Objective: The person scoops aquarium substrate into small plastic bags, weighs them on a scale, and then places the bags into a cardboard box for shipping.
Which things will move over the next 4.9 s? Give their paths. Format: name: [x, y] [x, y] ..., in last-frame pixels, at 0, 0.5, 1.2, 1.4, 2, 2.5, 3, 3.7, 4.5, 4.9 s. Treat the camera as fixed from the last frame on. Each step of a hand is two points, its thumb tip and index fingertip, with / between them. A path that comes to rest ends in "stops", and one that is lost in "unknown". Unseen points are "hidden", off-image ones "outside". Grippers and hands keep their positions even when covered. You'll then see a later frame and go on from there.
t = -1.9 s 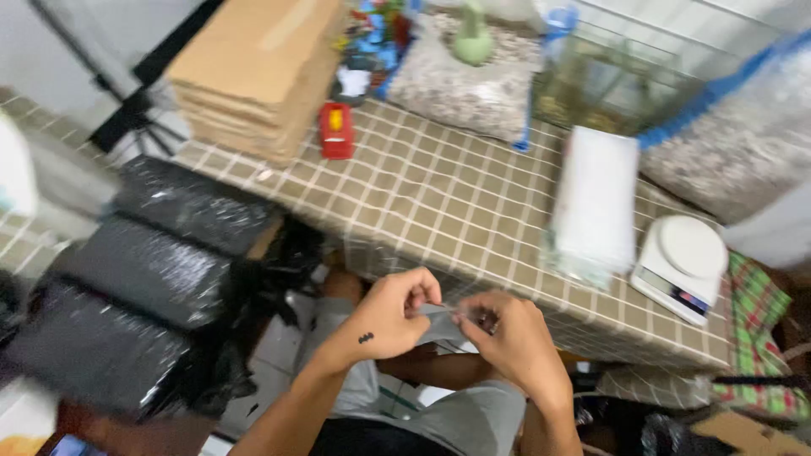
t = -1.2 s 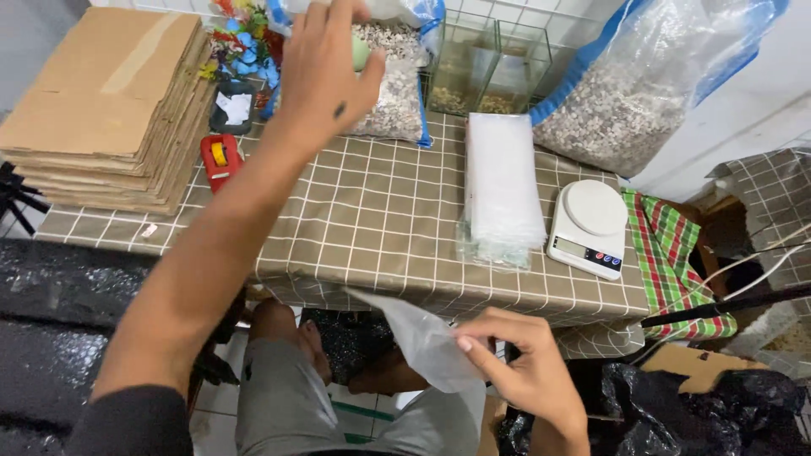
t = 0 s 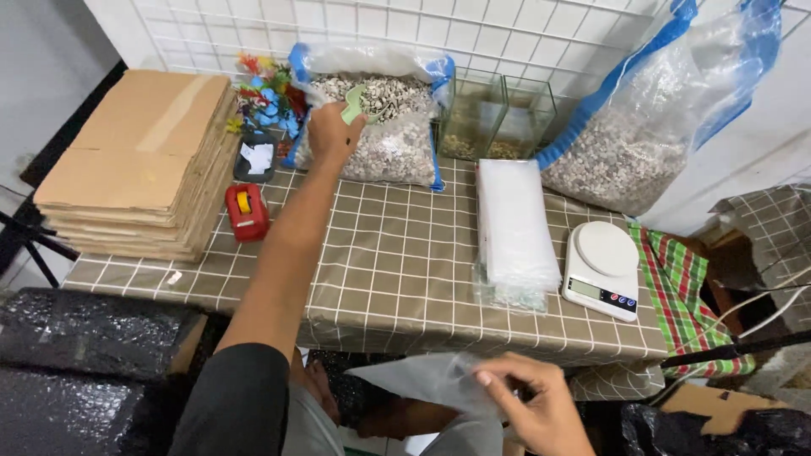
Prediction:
small clear plastic bag: [428, 380] [483, 290] [470, 239] [466, 246] [460, 252] [459, 244] [457, 232] [419, 224] [400, 222] [409, 233]
green plastic scoop: [354, 104] [339, 96] [332, 101] [347, 100] [352, 103] [340, 100] [337, 101] [355, 115] [341, 213] [382, 164]
left hand: [365, 114]/[344, 106] [346, 112]/[322, 98] [333, 117]/[319, 103] [348, 106]/[330, 98] [360, 117]/[342, 107] [342, 116]/[328, 104] [340, 114]/[326, 103] [337, 146]/[322, 122] [320, 221]/[305, 194] [399, 137]/[348, 93]
right hand: [480, 378]/[469, 375] [536, 295]/[525, 286] [500, 241]/[494, 231] [497, 252]/[490, 240] [485, 254]/[475, 246] [486, 243]/[479, 234] [492, 242]/[483, 229] [442, 227]/[438, 222] [412, 216]/[405, 209] [425, 175]/[421, 195]

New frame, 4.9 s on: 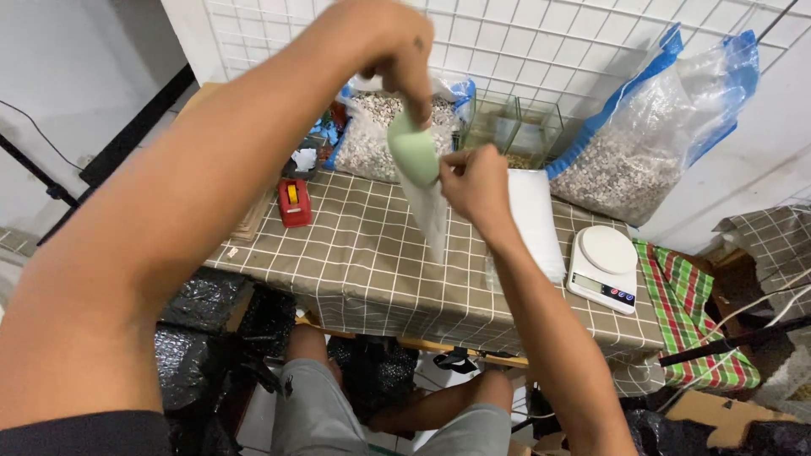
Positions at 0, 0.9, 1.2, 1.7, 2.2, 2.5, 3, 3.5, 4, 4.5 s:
small clear plastic bag: [430, 213] [463, 228] [463, 227] [460, 227] [456, 231] [447, 234] [453, 234] [524, 197] [689, 211] [739, 266]
green plastic scoop: [413, 149] [396, 98] [401, 116] [384, 106] [392, 132] [418, 156] [463, 160] [428, 76] [413, 145] [402, 116]
left hand: [427, 130]/[391, 96] [392, 111]/[383, 105] [398, 130]/[390, 120] [376, 123]/[365, 109] [357, 137]/[359, 115] [383, 159]/[392, 128] [438, 169]/[457, 134] [408, 104]/[393, 77] [399, 174]/[391, 152] [404, 119]/[380, 109]
right hand: [444, 166]/[441, 182] [491, 195]/[488, 194] [494, 200]/[488, 193] [489, 191]/[484, 183] [481, 185]/[476, 178] [474, 190]/[469, 191] [481, 189]/[475, 193] [559, 138]/[549, 138] [747, 146]/[738, 142] outside

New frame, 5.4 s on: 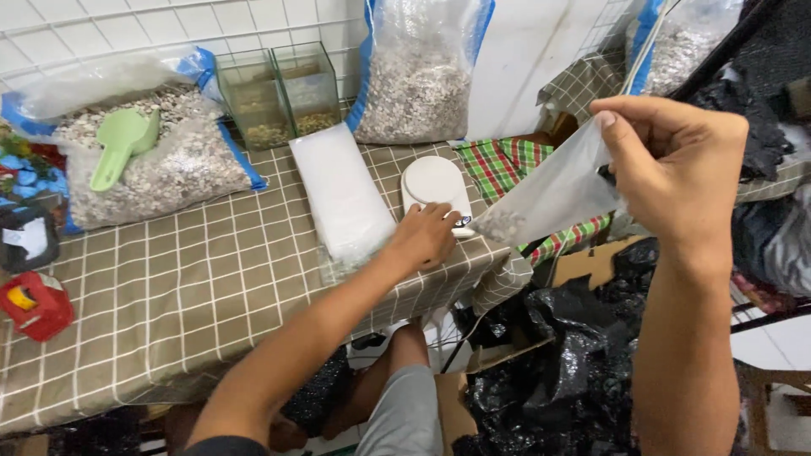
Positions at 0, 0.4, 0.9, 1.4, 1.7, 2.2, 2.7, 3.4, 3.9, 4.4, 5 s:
small clear plastic bag: [547, 193] [553, 229] [528, 177] [473, 131] [462, 125] [451, 138] [443, 142] [450, 143] [450, 144] [450, 145] [444, 157]
left hand: [451, 235]/[456, 218] [456, 239]/[450, 222] [276, 217]/[281, 195] [253, 249]/[256, 236] [253, 249]/[258, 237] [251, 248]/[256, 240] [254, 250]/[255, 244] [253, 250]/[255, 242] [252, 249]/[253, 241] [250, 247]/[253, 242] [449, 128]/[429, 136]
right hand: [607, 110]/[594, 109] [603, 150]/[594, 147] [583, 90]/[570, 87] [511, 48]/[507, 51] [487, 55]/[483, 55] [468, 75]/[466, 71] [464, 83]/[459, 76] [474, 102]/[477, 78] [470, 113]/[490, 84] [474, 98]/[486, 104] [474, 109]/[474, 143]

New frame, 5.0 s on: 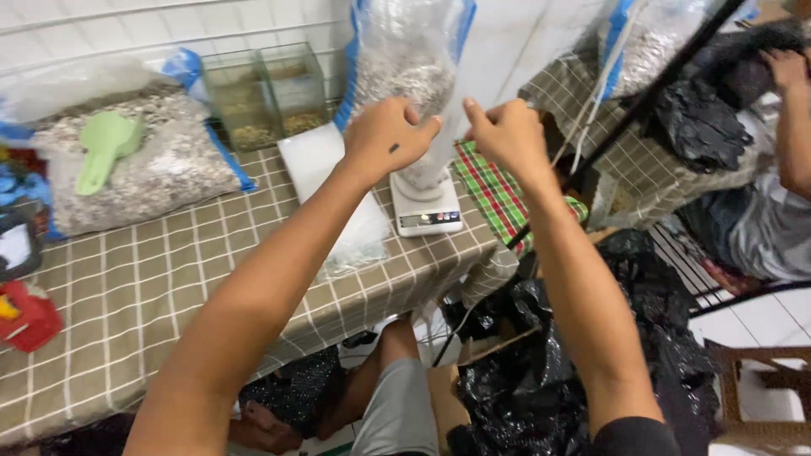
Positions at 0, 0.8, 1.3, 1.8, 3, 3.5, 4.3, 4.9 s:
small clear plastic bag: [435, 152] [436, 133] [437, 138] [434, 140] [431, 118] [440, 123] [436, 133] [434, 137]
left hand: [439, 124]/[420, 132] [426, 82]/[410, 93] [431, 83]/[415, 98] [425, 91]/[424, 94] [426, 53]/[426, 43] [420, 71]/[420, 63] [435, 61]/[411, 50] [277, 133]/[275, 116]
right hand: [463, 106]/[463, 138] [468, 99]/[474, 122] [453, 105]/[468, 129] [454, 117]/[476, 115] [488, 72]/[474, 87] [492, 75]/[475, 87] [479, 78]/[470, 77] [467, 86]/[463, 71]

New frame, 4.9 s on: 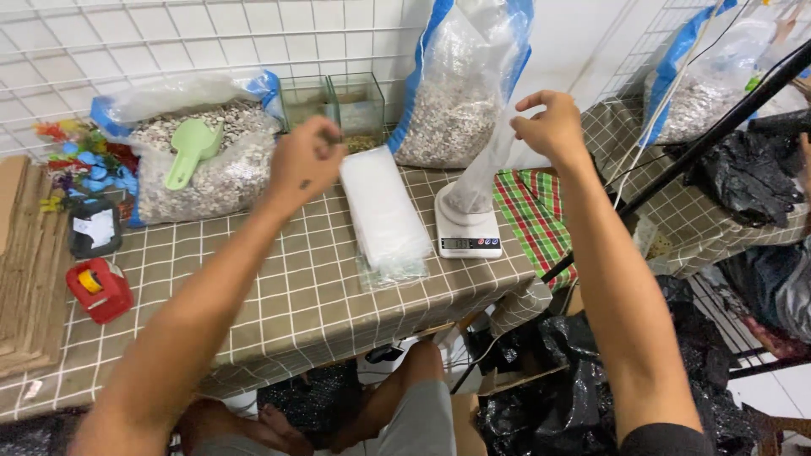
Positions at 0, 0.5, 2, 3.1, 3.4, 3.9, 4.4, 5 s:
green plastic scoop: [193, 146] [193, 146] [195, 144] [242, 122] [376, 93] [483, 104] [479, 71] [278, 96]
left hand: [345, 154]/[345, 138] [479, 148]/[495, 143] [195, 185]/[163, 174] [209, 172]/[203, 140] [320, 135]/[328, 108] [441, 99]/[454, 84] [426, 73]/[422, 66] [246, 109]/[227, 88]
right hand: [518, 125]/[516, 111] [521, 132]/[511, 126] [510, 127]/[514, 132] [523, 133]/[515, 126] [523, 128]/[510, 128] [526, 127]/[508, 125] stops

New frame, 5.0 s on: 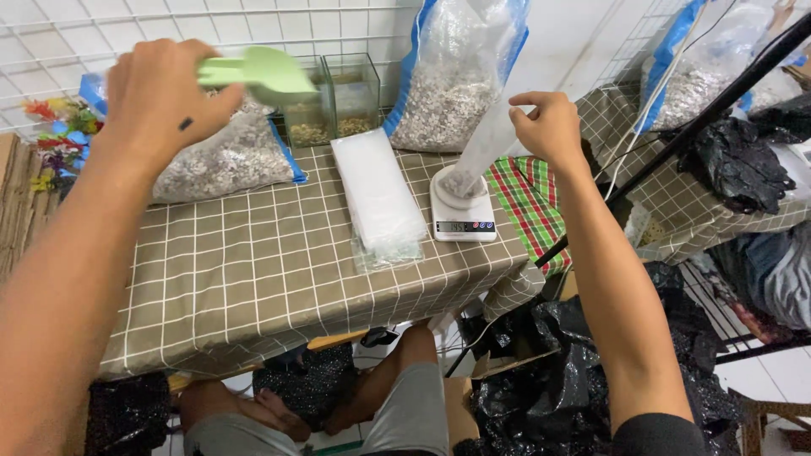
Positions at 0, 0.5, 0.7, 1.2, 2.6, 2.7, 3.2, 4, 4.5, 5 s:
green plastic scoop: [269, 75] [160, 126] [171, 124] [187, 118] [489, 86] [493, 83] [405, 53] [138, 102] [168, 117] [170, 116]
left hand: [236, 86]/[216, 65] [154, 151]/[128, 130] [163, 155]/[146, 135] [182, 155]/[165, 137] [448, 82]/[477, 62] [449, 85]/[477, 67] [379, 89]/[368, 48] [137, 104]/[94, 84] [153, 141]/[146, 115] [163, 143]/[147, 118]
right hand: [515, 110]/[508, 105] [508, 108]/[533, 88] [510, 114]/[534, 91] [518, 114]/[543, 92] [518, 105]/[537, 88] [518, 106]/[536, 87] [549, 96]/[553, 93] [486, 302]/[481, 300] [423, 364]/[414, 365] [422, 352]/[419, 359]

